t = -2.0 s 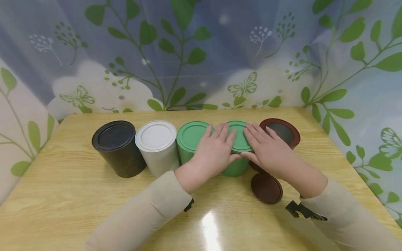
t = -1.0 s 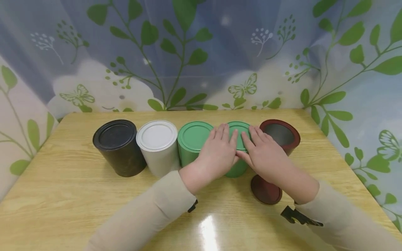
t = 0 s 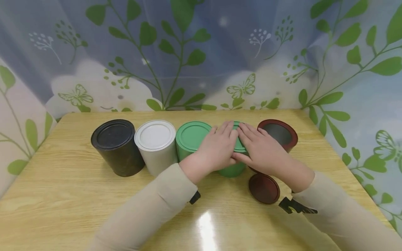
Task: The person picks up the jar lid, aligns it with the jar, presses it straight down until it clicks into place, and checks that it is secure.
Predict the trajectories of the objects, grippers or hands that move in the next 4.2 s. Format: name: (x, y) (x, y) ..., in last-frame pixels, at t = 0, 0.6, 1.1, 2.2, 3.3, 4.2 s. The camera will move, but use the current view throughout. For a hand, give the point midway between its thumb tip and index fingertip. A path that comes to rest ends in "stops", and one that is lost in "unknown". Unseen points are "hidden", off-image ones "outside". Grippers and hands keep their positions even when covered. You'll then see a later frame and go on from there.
left hand: (235, 146) (234, 148) (237, 145) (236, 145) (241, 148) (260, 191)

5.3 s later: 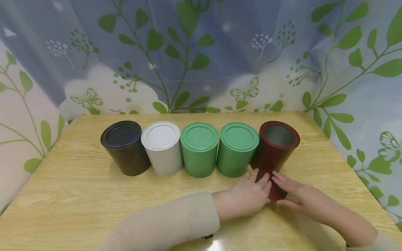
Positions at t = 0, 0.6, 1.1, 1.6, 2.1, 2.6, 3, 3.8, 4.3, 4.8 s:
dark red jar lid: (272, 186) (278, 180) (283, 175) (288, 167) (293, 156) (291, 149) (287, 144) (279, 133) stops
left hand: (267, 188) (272, 182) (277, 176) (283, 168) (288, 160) (287, 155) (284, 150) (280, 140) (279, 136) (278, 135)
right hand: (270, 187) (276, 183) (281, 179) (283, 172) (288, 161) (287, 152) (284, 146) (280, 138) (278, 135) (276, 135)

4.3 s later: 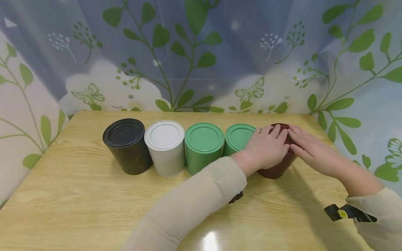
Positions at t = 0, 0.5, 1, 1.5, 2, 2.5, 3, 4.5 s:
left hand: (285, 139) (284, 138) (285, 138) (284, 138) (285, 138) (281, 137) (281, 138) (274, 145)

